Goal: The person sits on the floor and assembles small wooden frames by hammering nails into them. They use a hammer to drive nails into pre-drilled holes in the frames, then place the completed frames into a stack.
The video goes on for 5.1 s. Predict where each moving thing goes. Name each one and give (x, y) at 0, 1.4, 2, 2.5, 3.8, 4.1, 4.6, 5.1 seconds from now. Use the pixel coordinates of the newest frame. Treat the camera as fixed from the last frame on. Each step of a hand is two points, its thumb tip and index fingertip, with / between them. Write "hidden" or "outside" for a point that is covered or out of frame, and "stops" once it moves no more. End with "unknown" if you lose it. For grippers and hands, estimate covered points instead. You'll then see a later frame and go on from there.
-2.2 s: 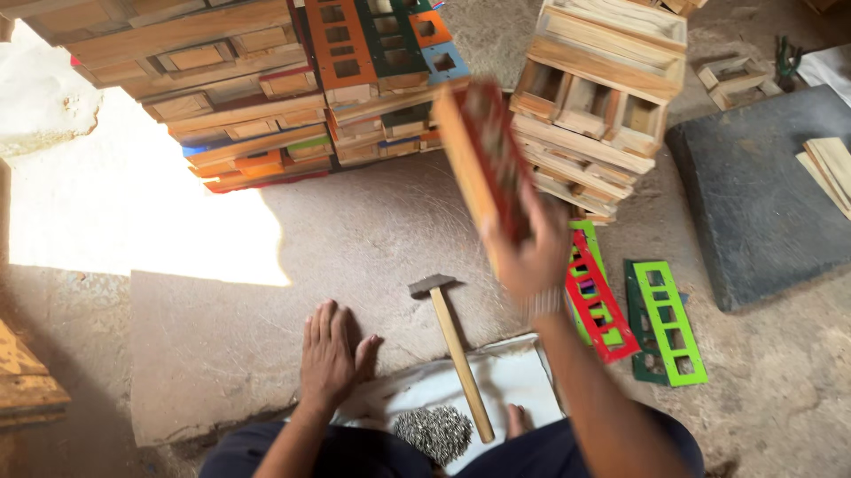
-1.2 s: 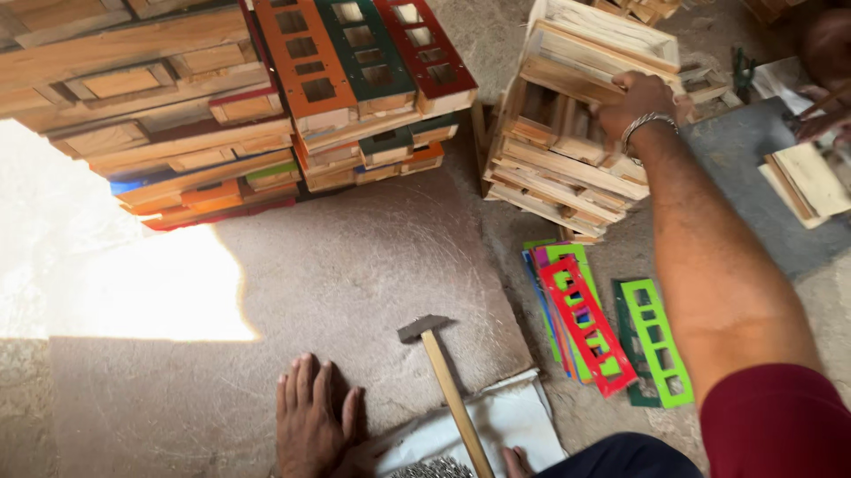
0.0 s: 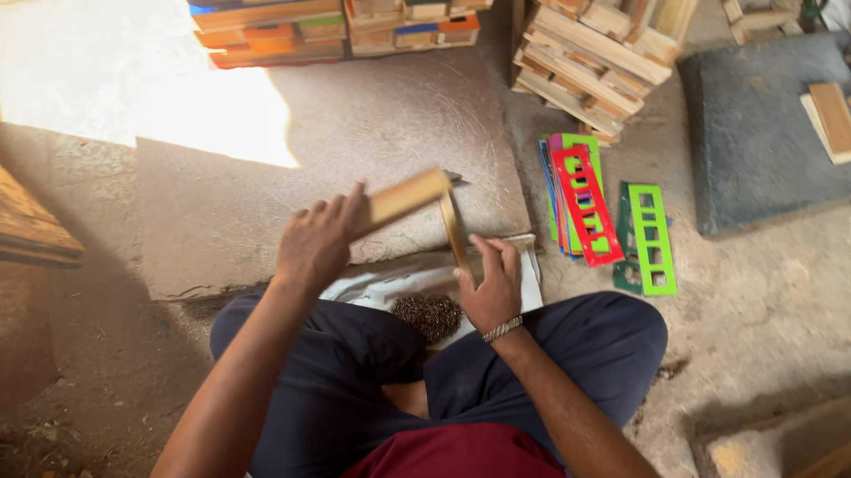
open wooden box frame: (386, 207) (346, 198) (379, 183) (377, 186) (351, 198) stops
hammer with wooden handle: (455, 232) (461, 269) (365, 229) (397, 231) (413, 192) stops
red faceplate with cutouts: (586, 204) (586, 204) (586, 204) (586, 204) (590, 195) (535, 157) (342, 192) (352, 192)
left hand: (344, 227)/(360, 179) (314, 222)/(320, 177) (346, 226)/(326, 211) (345, 222)/(324, 208) (329, 228)/(337, 213) (331, 227)/(338, 203) (284, 210)/(288, 205) (305, 213)/(285, 198)
right hand: (459, 271)/(475, 238) (453, 305)/(464, 298) (403, 291)/(420, 251) (418, 276)/(433, 250) (571, 226)/(609, 191) (536, 207)/(562, 153) (395, 218)/(381, 152) (410, 230)/(423, 155)

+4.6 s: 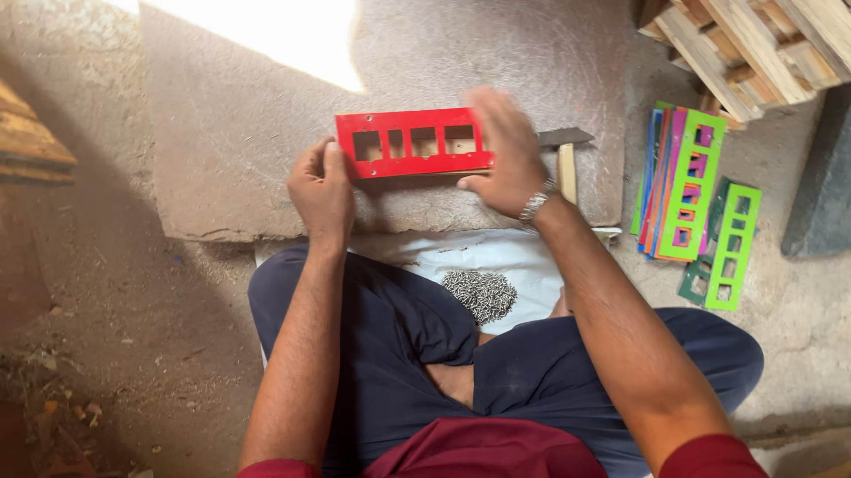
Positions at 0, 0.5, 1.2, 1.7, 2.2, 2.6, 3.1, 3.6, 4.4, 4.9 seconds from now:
hammer with wooden handle: (568, 186) (568, 186) (568, 186) (568, 186) (568, 186) (568, 186) (635, 235) (647, 227) (673, 185) (679, 188)
left hand: (331, 145)/(334, 137) (358, 154)/(334, 129) (344, 175)/(342, 114) (367, 177)/(345, 149) (364, 163)/(310, 118) (473, 306)/(473, 282) (480, 296)/(474, 294) (479, 210)/(472, 199) (476, 107)/(477, 104) (484, 115)/(482, 114)
right hand: (463, 181)/(471, 95) (476, 197)/(515, 106) (500, 169)/(489, 80) (479, 174)/(535, 87) (493, 177)/(551, 100) (546, 276)/(595, 231) (537, 267)/(571, 225) (532, 271)/(568, 224) (533, 276)/(570, 228) (559, 243)/(542, 224)

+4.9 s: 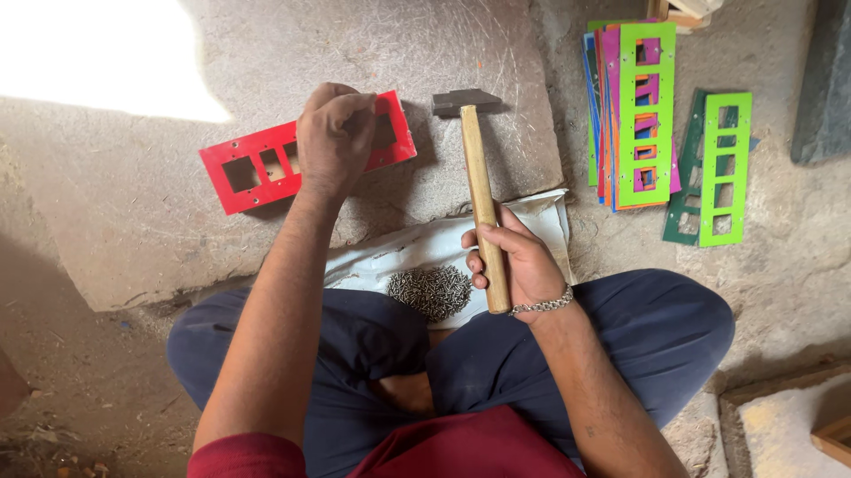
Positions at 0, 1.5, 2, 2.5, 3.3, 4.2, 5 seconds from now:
open wooden box frame: (307, 158) (313, 156) (314, 155) (321, 147) (318, 149) (350, 139) (350, 141)
hammer with wooden handle: (480, 193) (390, 164) (390, 183) (342, 211) (450, 241) (494, 223) (494, 231)
red faceplate with cutouts: (306, 153) (309, 151) (309, 150) (314, 143) (311, 145) (348, 133) (346, 135)
left hand: (373, 104)/(370, 104) (374, 101)/(337, 69) (364, 100)/(328, 60) (358, 90)/(339, 68) (346, 89)/(325, 54) (302, 194)/(243, 88) (432, 277)/(427, 277)
right hand: (486, 226)/(475, 204) (450, 220)/(459, 166) (451, 224)/(461, 169) (472, 213)/(489, 153) (479, 242)/(506, 188) (493, 219)/(504, 181) (492, 216)/(499, 180)

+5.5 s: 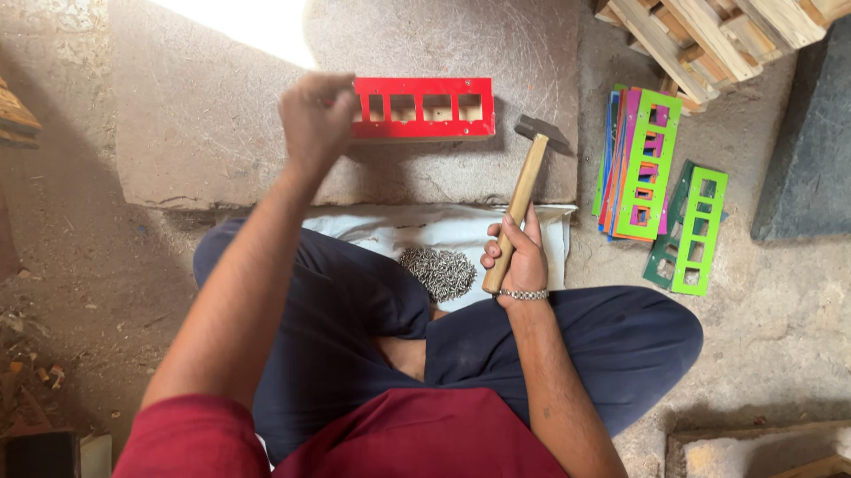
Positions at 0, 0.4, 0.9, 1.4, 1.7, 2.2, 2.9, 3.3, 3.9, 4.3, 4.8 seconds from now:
open wooden box frame: (412, 114) (412, 114) (412, 114) (407, 113) (408, 111) (409, 111) (409, 109) (403, 108) (409, 112) (409, 113) (377, 100)
hammer with wooden handle: (520, 199) (522, 201) (527, 203) (441, 173) (416, 146) (410, 126) (414, 135) (695, 158) (408, 136) (521, 211) (525, 213)
red faceplate with cutouts: (412, 108) (412, 108) (412, 108) (406, 107) (407, 105) (407, 105) (408, 104) (402, 104) (407, 106) (409, 107) (376, 94)
left hand: (346, 96)/(357, 87) (345, 83)/(350, 79) (360, 87)/(361, 87) (366, 88)/(364, 90) (357, 88)/(349, 68) (357, 85)/(328, 57) (350, 86)/(321, 56) (335, 89)/(320, 63) (339, 88)/(323, 63) (387, 137)/(386, 68) (400, 177)/(406, 129)
right hand: (508, 219)/(518, 192) (510, 223)/(520, 196) (515, 222)/(531, 191) (445, 233)/(462, 185) (423, 203)/(434, 152) (417, 193)/(425, 140) (421, 189)/(431, 133) (541, 163)/(632, 127) (421, 193)/(427, 146) (497, 248)/(531, 204) (501, 237)/(536, 206)

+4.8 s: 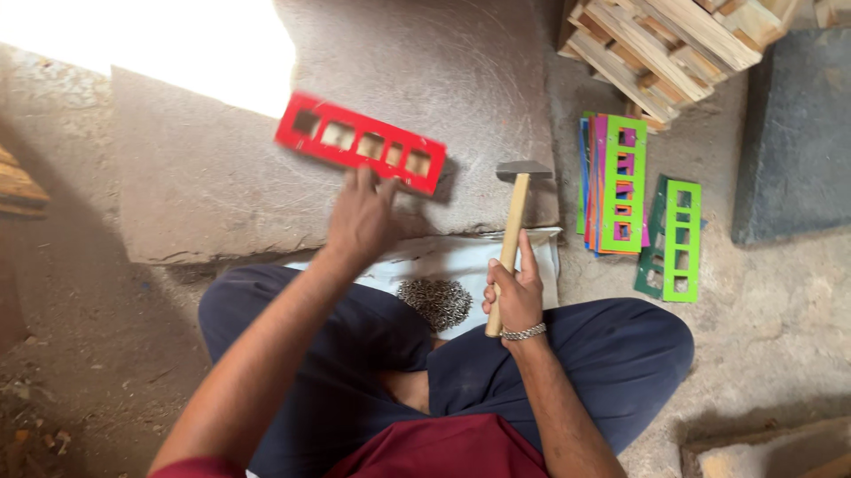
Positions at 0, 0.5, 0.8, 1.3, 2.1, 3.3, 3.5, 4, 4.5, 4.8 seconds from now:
open wooden box frame: (363, 147) (353, 151) (360, 171) (363, 160) (349, 166) stops
hammer with wooden handle: (512, 239) (508, 239) (502, 237) (457, 210) (483, 219) (482, 228) (481, 225) (482, 228) (485, 220) (469, 204)
red faceplate with cutouts: (362, 142) (353, 158) (393, 176) (392, 171) (349, 159) stops
left hand: (390, 215)/(392, 170) (369, 179)/(363, 138) (387, 188)/(366, 150) (390, 184)/(369, 152) (428, 281)/(426, 261) (407, 214)/(402, 211) (389, 146)/(386, 141) (392, 131)/(396, 127) (404, 139)/(406, 137) (403, 133)/(408, 130)
right hand: (492, 264)/(522, 231) (488, 263)/(519, 231) (485, 266)/(514, 223) (455, 268)/(469, 219) (470, 263)/(495, 220) (465, 264)/(492, 225) (464, 264)/(493, 225) (465, 266)/(494, 229) (471, 266)/(498, 225) (465, 263)/(485, 218)

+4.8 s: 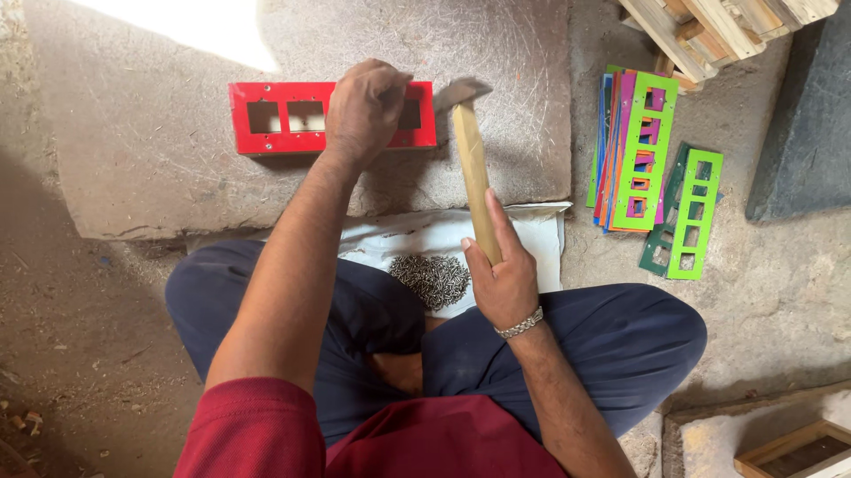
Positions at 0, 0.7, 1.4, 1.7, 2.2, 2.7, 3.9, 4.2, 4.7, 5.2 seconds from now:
hammer with wooden handle: (475, 175) (454, 145) (458, 152) (678, 59) (481, 92) (499, 99) (503, 214) stops
left hand: (399, 83)/(405, 80) (399, 86)/(378, 36) (398, 89)/(372, 31) (378, 81)/(366, 29) (381, 78)/(367, 40) (382, 78)/(367, 41) (424, 270)/(427, 271) (432, 261)/(435, 258) (255, 85)/(263, 78) (278, 77)/(276, 93)
right hand: (466, 242)/(492, 193) (452, 211)/(472, 158) (453, 214)/(474, 159) (588, 170)/(673, 110) (470, 195)/(499, 154) (467, 193)/(488, 151) (489, 238)/(502, 202) (490, 238)/(502, 203) (493, 239)/(502, 205) (501, 234)/(506, 201)

